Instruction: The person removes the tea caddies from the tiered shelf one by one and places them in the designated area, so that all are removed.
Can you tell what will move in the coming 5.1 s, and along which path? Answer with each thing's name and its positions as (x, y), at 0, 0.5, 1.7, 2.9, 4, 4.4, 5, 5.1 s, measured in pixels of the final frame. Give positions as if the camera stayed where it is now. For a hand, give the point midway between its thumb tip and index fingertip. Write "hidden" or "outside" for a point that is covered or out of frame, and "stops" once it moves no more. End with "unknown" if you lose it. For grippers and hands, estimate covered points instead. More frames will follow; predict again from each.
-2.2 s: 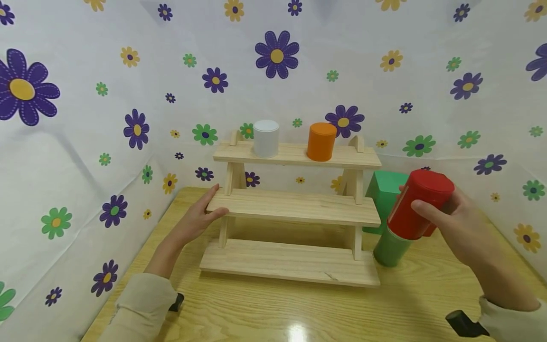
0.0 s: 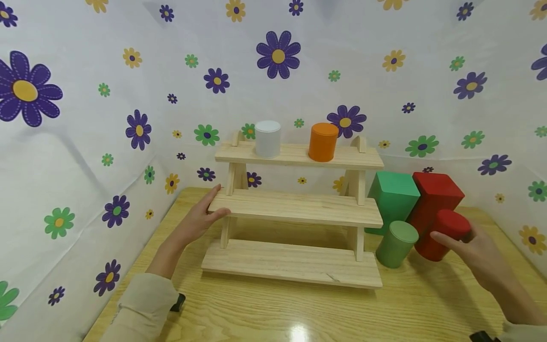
tall red cylindrical tea caddy: (442, 235) (430, 243) (430, 242) (425, 240) stops
right hand: (432, 225) (423, 233) (429, 226) (391, 163) (352, 136) (337, 135) (318, 135) (318, 135)

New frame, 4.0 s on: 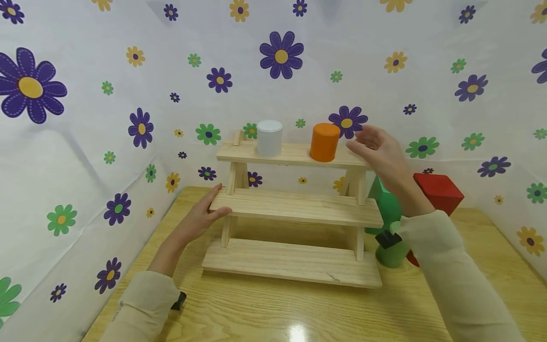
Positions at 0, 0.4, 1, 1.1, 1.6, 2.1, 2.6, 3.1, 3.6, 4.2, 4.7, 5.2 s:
orange cylindrical tea caddy: (325, 143) (325, 143) (325, 142) (325, 142) (339, 145) (368, 161) (400, 186) (423, 204) (438, 222) (428, 255) (420, 265) (413, 275)
right hand: (354, 136) (339, 136) (320, 135) (320, 135) (335, 137) (363, 150) (395, 173) (417, 193) (431, 212) (421, 244) (412, 253) (407, 264)

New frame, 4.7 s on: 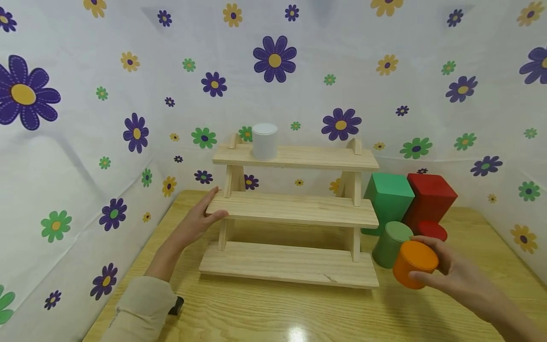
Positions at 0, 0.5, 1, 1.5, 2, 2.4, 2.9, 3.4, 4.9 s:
orange cylindrical tea caddy: (415, 264) (409, 276) (403, 290) (406, 291) (407, 297) stops
right hand: (406, 253) (403, 264) (398, 277) (400, 275) (413, 260) (414, 233) (387, 191) (364, 166) (293, 142)

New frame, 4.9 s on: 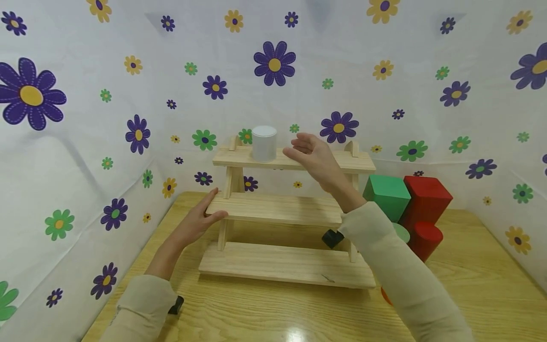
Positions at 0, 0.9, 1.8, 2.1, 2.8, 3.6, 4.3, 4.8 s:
white cylindrical tea caddy: (264, 143) (263, 144) (275, 145) (292, 149) (344, 161) (403, 190) (445, 212) (463, 229)
right hand: (292, 144) (262, 136) (272, 137) (288, 140) (339, 151) (397, 179) (434, 200) (453, 214)

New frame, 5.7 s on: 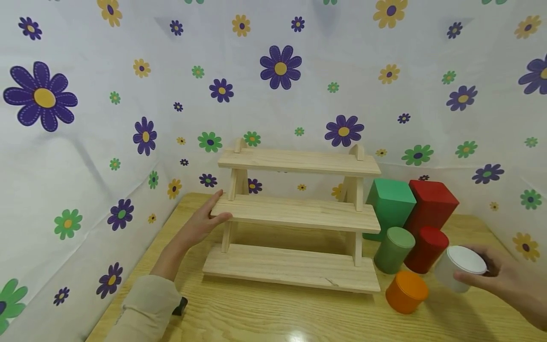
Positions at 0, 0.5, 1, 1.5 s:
white cylindrical tea caddy: (459, 268) (453, 277) (448, 288) (448, 288)
right hand: (452, 253) (449, 264) (442, 275) (441, 275)

